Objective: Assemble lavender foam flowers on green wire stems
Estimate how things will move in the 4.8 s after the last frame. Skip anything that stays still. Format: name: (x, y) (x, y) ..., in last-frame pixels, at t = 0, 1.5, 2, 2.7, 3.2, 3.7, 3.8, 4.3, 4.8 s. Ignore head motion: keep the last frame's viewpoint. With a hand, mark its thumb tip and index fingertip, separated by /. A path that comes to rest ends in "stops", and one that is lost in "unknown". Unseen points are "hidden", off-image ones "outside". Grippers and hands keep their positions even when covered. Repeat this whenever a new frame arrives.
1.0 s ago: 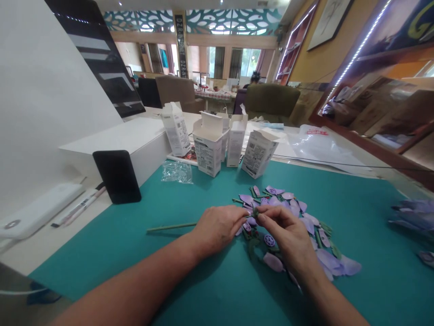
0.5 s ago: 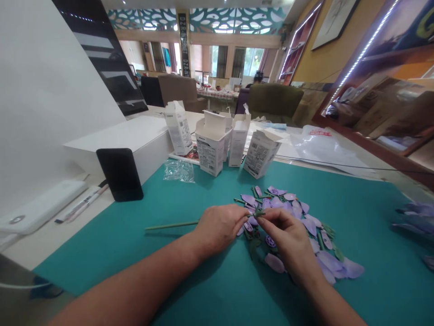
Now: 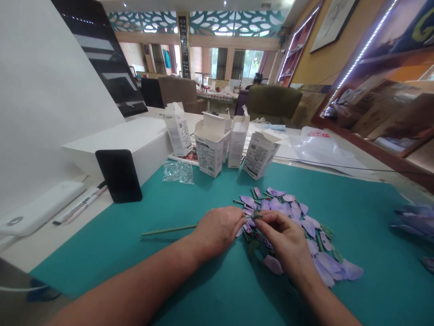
small green branch piece: (256, 216) (253, 214) (255, 214) (253, 214) (243, 202) hidden hidden hidden hidden
left hand: (246, 220)/(241, 224) (246, 217)/(244, 224) (246, 217)/(245, 223) (246, 215)/(240, 223) (239, 207)/(235, 215) (241, 210)/(238, 217) (241, 210)/(237, 217) (241, 212)/(238, 218) (243, 214)/(240, 220)
right hand: (256, 221)/(260, 224) (257, 224)/(253, 215) (258, 223)/(253, 215) (258, 223)/(251, 214) (272, 215)/(267, 210) (273, 215)/(272, 215) (278, 215)/(277, 213) (294, 241)/(288, 246) (282, 246)/(278, 252)

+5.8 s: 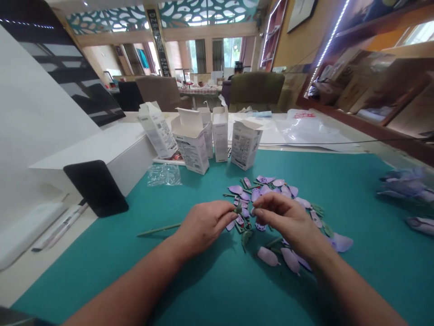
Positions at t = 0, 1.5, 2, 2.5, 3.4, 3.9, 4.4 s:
small green branch piece: (252, 212) (244, 212) (245, 212) (244, 211) (235, 206) stops
left hand: (238, 214)/(235, 220) (239, 215)/(233, 222) (237, 215)/(232, 222) (236, 215)/(234, 220) (232, 209)/(231, 213) stops
right hand: (255, 210)/(254, 207) (248, 213)/(248, 219) (249, 213)/(248, 219) (245, 213)/(246, 219) (292, 203)/(289, 204) (308, 205)/(303, 208) (332, 210)/(325, 212)

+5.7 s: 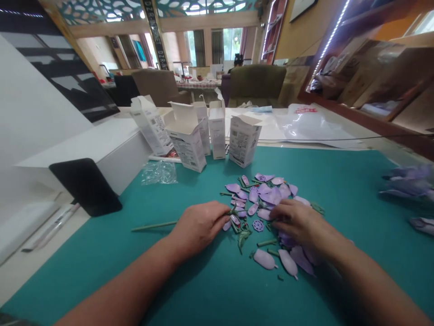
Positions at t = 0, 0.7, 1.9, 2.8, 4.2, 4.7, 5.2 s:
small green branch piece: (269, 223) (246, 217) (244, 225) (230, 206) hidden hidden hidden
small green branch piece: hidden hidden hidden hidden (258, 204) (249, 212) (247, 213)
left hand: (228, 219)/(229, 218) (234, 226)/(236, 224) (234, 226)/(229, 233) (225, 210)/(224, 215) (229, 215)/(228, 219) (232, 218)/(230, 222) (233, 219)/(231, 222)
right hand: (276, 220)/(270, 221) (254, 219)/(248, 221) (251, 222)/(246, 230) (279, 200)/(275, 203) (260, 206)/(260, 206) (250, 214)/(250, 211) (250, 214)/(249, 213)

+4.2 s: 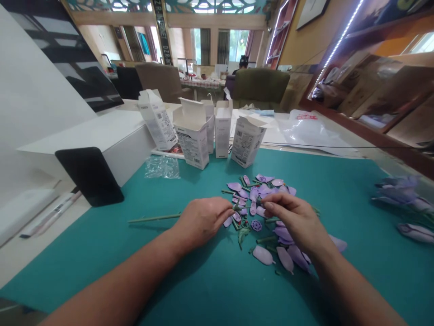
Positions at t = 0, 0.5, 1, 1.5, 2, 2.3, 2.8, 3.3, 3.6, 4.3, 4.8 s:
long green flower stem: (178, 216) (180, 217) (180, 216) (180, 217) (180, 217) (181, 218) (181, 219) (207, 211) (211, 211) (233, 209) (220, 209)
small green branch piece: (261, 202) (253, 209) (251, 209) (250, 211) (249, 212) (247, 212) (247, 211) (262, 203) (267, 202) (279, 193) (277, 195)
left hand: (233, 211)/(231, 215) (236, 214)/(233, 218) (236, 215)/(233, 218) (236, 214)/(234, 218) (236, 215)/(232, 219) (236, 216)/(234, 219) (236, 215)/(234, 219) (233, 216)/(234, 207) (232, 213)/(233, 215) (230, 210)/(236, 216) (232, 201)/(235, 200)
right hand: (263, 203)/(263, 204) (254, 210)/(253, 208) (254, 210)/(252, 210) (254, 209)/(253, 210) (254, 211)/(251, 212) (253, 212)/(250, 214) (251, 212)/(249, 213) (263, 201)/(262, 207) (268, 199)/(269, 204) (282, 191)/(278, 193) (278, 194)/(274, 193)

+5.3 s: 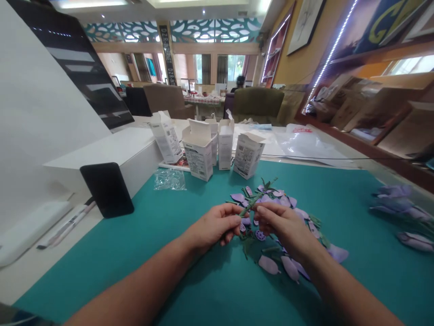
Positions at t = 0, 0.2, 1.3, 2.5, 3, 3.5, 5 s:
long green flower stem: (235, 226) (236, 226) (235, 222) (238, 223) (234, 216) (239, 223) (239, 223)
left hand: (243, 220)/(246, 218) (245, 223)/(248, 221) (242, 221)/(247, 212) (243, 223)/(249, 210) (242, 216)/(242, 202) (244, 224)/(249, 208) (244, 224)/(250, 212)

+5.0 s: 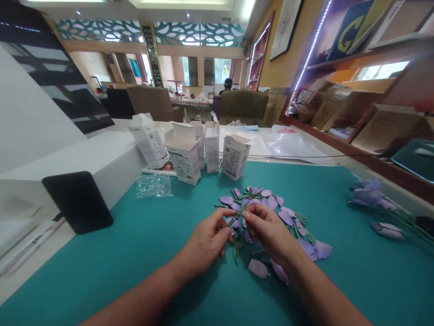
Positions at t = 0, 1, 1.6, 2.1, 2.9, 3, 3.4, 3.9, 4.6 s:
long green flower stem: (227, 229) (213, 240) (211, 239) (208, 244) (210, 243) (209, 244) (211, 244) (212, 241) (230, 223)
small green branch piece: (242, 212) (242, 210) (257, 201) hidden hidden hidden hidden hidden hidden
small green branch piece: hidden hidden hidden hidden hidden hidden (260, 235) (254, 230) (246, 205)
left hand: (232, 229)/(238, 216) (228, 217)/(235, 219) (229, 213)/(232, 216) (224, 211)/(235, 216) (226, 212)/(234, 217) (226, 212)/(235, 217) (227, 212)/(235, 216) (226, 210)/(236, 217) (239, 205)/(241, 211)
right hand: (242, 211)/(247, 219) (244, 209)/(245, 215) (257, 201)/(256, 205) (256, 204)/(254, 204) (270, 231)/(266, 235) (271, 230)/(267, 234) (267, 233)/(262, 238) (257, 232)/(256, 235) (248, 208)/(249, 210)

